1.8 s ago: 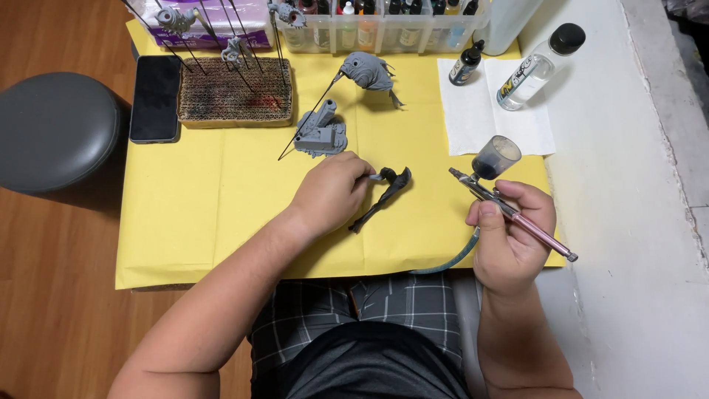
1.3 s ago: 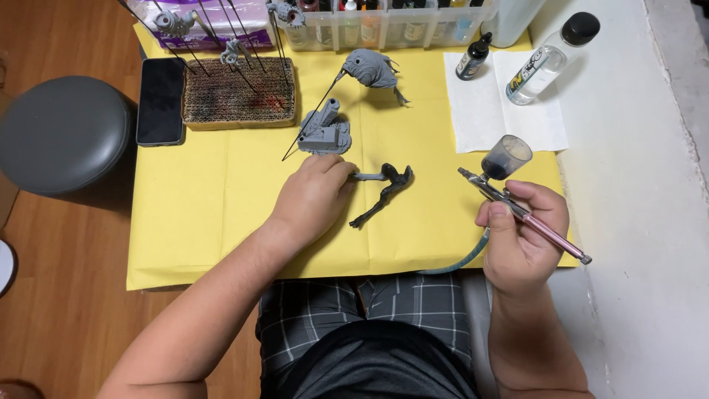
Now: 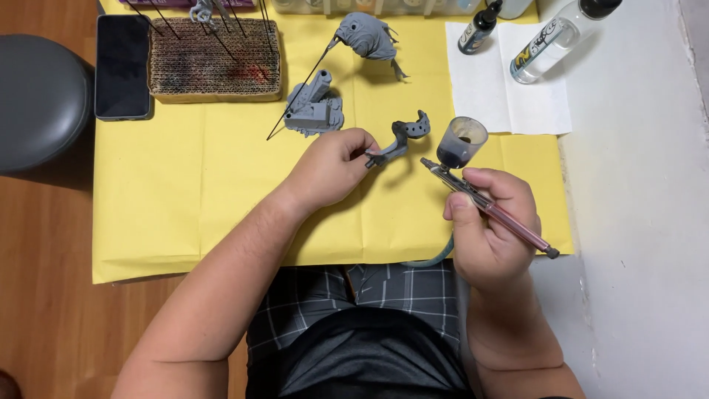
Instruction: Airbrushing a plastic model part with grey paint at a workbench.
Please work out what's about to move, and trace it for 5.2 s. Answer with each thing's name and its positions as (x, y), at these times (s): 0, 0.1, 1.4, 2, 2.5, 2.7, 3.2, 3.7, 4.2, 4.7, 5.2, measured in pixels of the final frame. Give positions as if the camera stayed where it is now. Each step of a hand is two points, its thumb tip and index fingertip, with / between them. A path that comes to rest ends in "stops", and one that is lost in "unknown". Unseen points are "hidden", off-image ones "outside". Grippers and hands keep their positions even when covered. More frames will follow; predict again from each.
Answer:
pink and silver airbrush with paint cup: (483, 203) (481, 203) (478, 195) (478, 183) (479, 195) (482, 202) (475, 187) (475, 187) (474, 202) (472, 183) (474, 195)
grey and black model leg part: (400, 137) (400, 137) (410, 158) (409, 158) (410, 158) (410, 158) (409, 159) (409, 159) (408, 159) (408, 158) (399, 158)
left hand: (373, 152)/(378, 156) (373, 153)/(378, 157) (368, 151)/(367, 169) (368, 154)/(368, 171) (368, 154)/(369, 171) (368, 153)/(369, 171) (368, 154)/(368, 172) (368, 154)/(367, 173) (367, 154)/(365, 173) (367, 154)/(365, 173) (368, 149)/(358, 173)
right hand: (460, 188)/(469, 174) (459, 189)/(467, 174) (458, 183)/(467, 173) (455, 171)/(469, 162) (462, 183)/(471, 175) (462, 190)/(474, 181) (454, 175)/(464, 167) (456, 177)/(466, 170) (456, 190)/(465, 184) (454, 173)/(465, 166) (458, 183)/(467, 168)

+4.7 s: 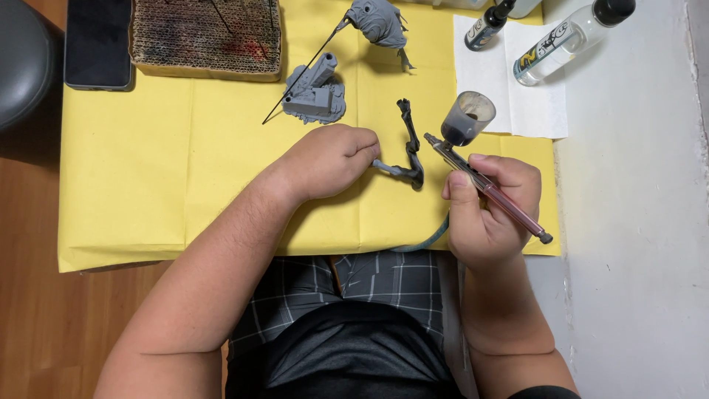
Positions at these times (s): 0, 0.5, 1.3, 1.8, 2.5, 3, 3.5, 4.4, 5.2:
pink and silver airbrush with paint cup: (482, 183) (483, 195) (474, 186) (474, 189) (470, 170) (470, 184) (453, 180) (445, 164) (439, 159)
grey and black model leg part: (412, 153) (405, 152) (401, 151) (401, 150) (400, 150) (400, 151) (387, 156) (383, 157) (381, 157)
right hand: (464, 171)/(476, 165) (467, 182)/(477, 167) (457, 172)/(468, 166) (459, 177)/(470, 171) (453, 160)/(466, 153) (455, 172)/(466, 166) (445, 168)/(451, 152) (433, 156)/(439, 147) (426, 150)/(431, 140)

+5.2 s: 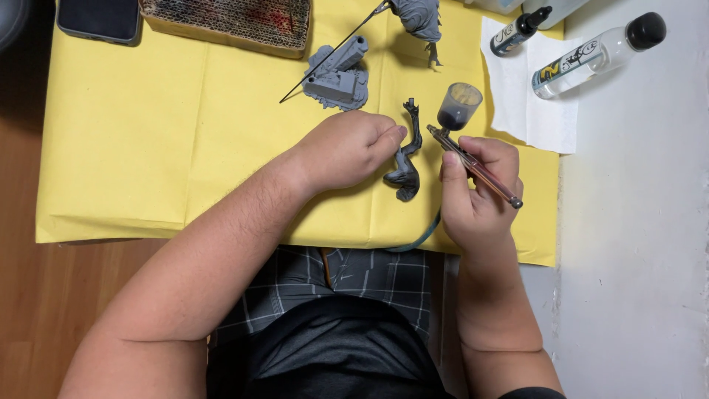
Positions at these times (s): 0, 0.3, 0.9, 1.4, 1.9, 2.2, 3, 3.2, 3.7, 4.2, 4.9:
pink and silver airbrush with paint cup: (470, 163) (501, 172) (512, 161) (510, 157) (509, 157) (535, 175) (496, 157) (499, 157) (527, 184) (465, 189) (461, 189)
grey and black model leg part: (407, 153) (414, 143) (422, 128) (423, 128) (422, 129) (429, 125) (416, 119) (416, 120) (413, 130) (400, 140) (403, 140)
left hand: (400, 130)/(377, 159) (401, 135)/(377, 156) (407, 149)/(381, 155) (408, 149)/(383, 155) (408, 150)/(383, 155) (411, 153)/(388, 155) (400, 157)/(384, 173) (400, 155)/(385, 168) (395, 145)/(379, 148) (384, 136)/(366, 158) (387, 137)/(370, 157)
right hand: (457, 152)/(465, 142) (482, 155)/(493, 136) (495, 145)/(506, 131) (492, 143)/(505, 132) (491, 143)/(505, 131) (515, 156)/(533, 137) (481, 147)/(488, 133) (483, 146)/(493, 132) (506, 171)/(518, 147) (450, 176)/(455, 163) (447, 178)/(456, 169)

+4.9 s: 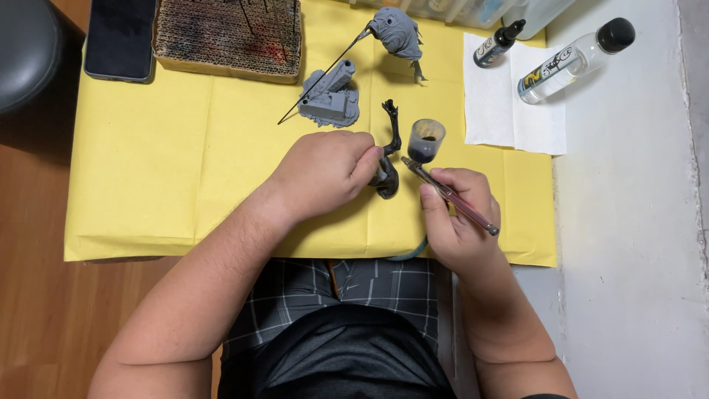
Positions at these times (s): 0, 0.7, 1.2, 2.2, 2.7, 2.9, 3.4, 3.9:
pink and silver airbrush with paint cup: (446, 192) (443, 199) (445, 204) (454, 208) (456, 200) (448, 205) (451, 201) (445, 203)
left hand: (375, 148)/(361, 168) (379, 149)/(364, 169) (382, 153)/(364, 171) (390, 170)/(368, 173) (392, 176)/(371, 179) (391, 176)/(370, 179) (374, 166)/(353, 171) (367, 164)/(347, 174)
right hand: (432, 182)/(440, 174) (429, 189)/(437, 181) (432, 194)/(439, 186) (439, 197)/(445, 181) (439, 191)/(448, 182) (431, 195)/(439, 187) stops

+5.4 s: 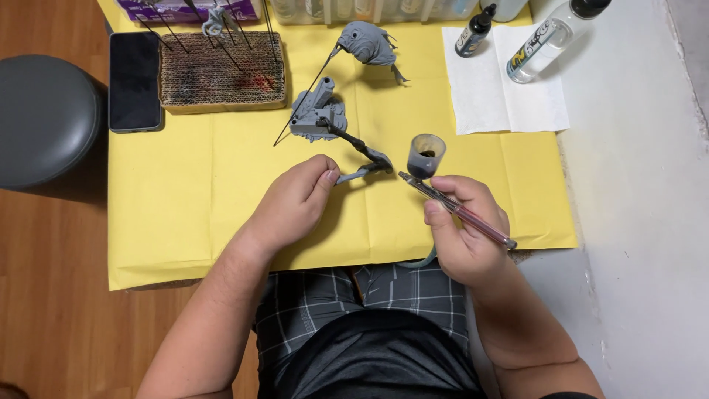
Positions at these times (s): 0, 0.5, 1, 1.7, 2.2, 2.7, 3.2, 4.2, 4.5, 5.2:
pink and silver airbrush with paint cup: (452, 206) (431, 192) (454, 205) (448, 205) (451, 208) (457, 207) (455, 204) (451, 221) (461, 203) (439, 193)
grey and black model leg part: (362, 149) (364, 152) (363, 154) (367, 168) (378, 161) (378, 159) (379, 158) (377, 148) (385, 157) (394, 167)
left hand: (329, 172)/(335, 182) (333, 175)/(339, 184) (334, 175)/(340, 179) (339, 172)/(347, 174) (338, 168)/(337, 163) (341, 169)/(336, 165) (340, 171)/(336, 166) (342, 170)/(335, 170) (350, 182)/(342, 178) (361, 184)/(354, 178)
right hand: (435, 198)/(437, 181) (421, 188)/(426, 177) (438, 198)/(442, 181) (429, 198)/(435, 184) (434, 201)/(435, 183) (436, 200)/(444, 191) (434, 197)/(442, 188) (435, 215)/(441, 202) (445, 194)/(449, 176) (423, 188)/(427, 177)

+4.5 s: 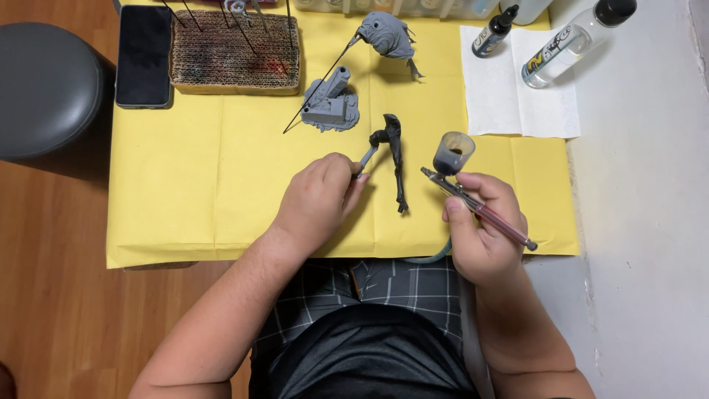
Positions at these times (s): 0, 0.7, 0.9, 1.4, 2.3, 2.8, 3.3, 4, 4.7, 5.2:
pink and silver airbrush with paint cup: (472, 204) (450, 192) (447, 198) (448, 193) (443, 197) (469, 204) (462, 206) (468, 204) (475, 213) (458, 219)
grey and black model leg part: (397, 153) (404, 164) (404, 165) (406, 166) (404, 162) (401, 153) (404, 145) (412, 147) (393, 168) (391, 167)
left hand: (359, 176)/(351, 171) (369, 179)/(363, 173) (369, 178)/(362, 172) (371, 178)/(364, 174) (371, 181)/(365, 175) (378, 172)/(376, 173) (388, 169)/(390, 177) (395, 172)/(395, 178) (372, 181)/(371, 166) (373, 180)/(373, 168)
right hand: (456, 194)/(462, 176) (435, 186)/(439, 175) (430, 189)/(436, 181) (432, 186)/(438, 177) (428, 192)/(432, 182) (452, 193)/(457, 177) (443, 196)/(452, 186) (450, 193)/(459, 182) (459, 204)/(465, 186) (443, 209)/(449, 196)

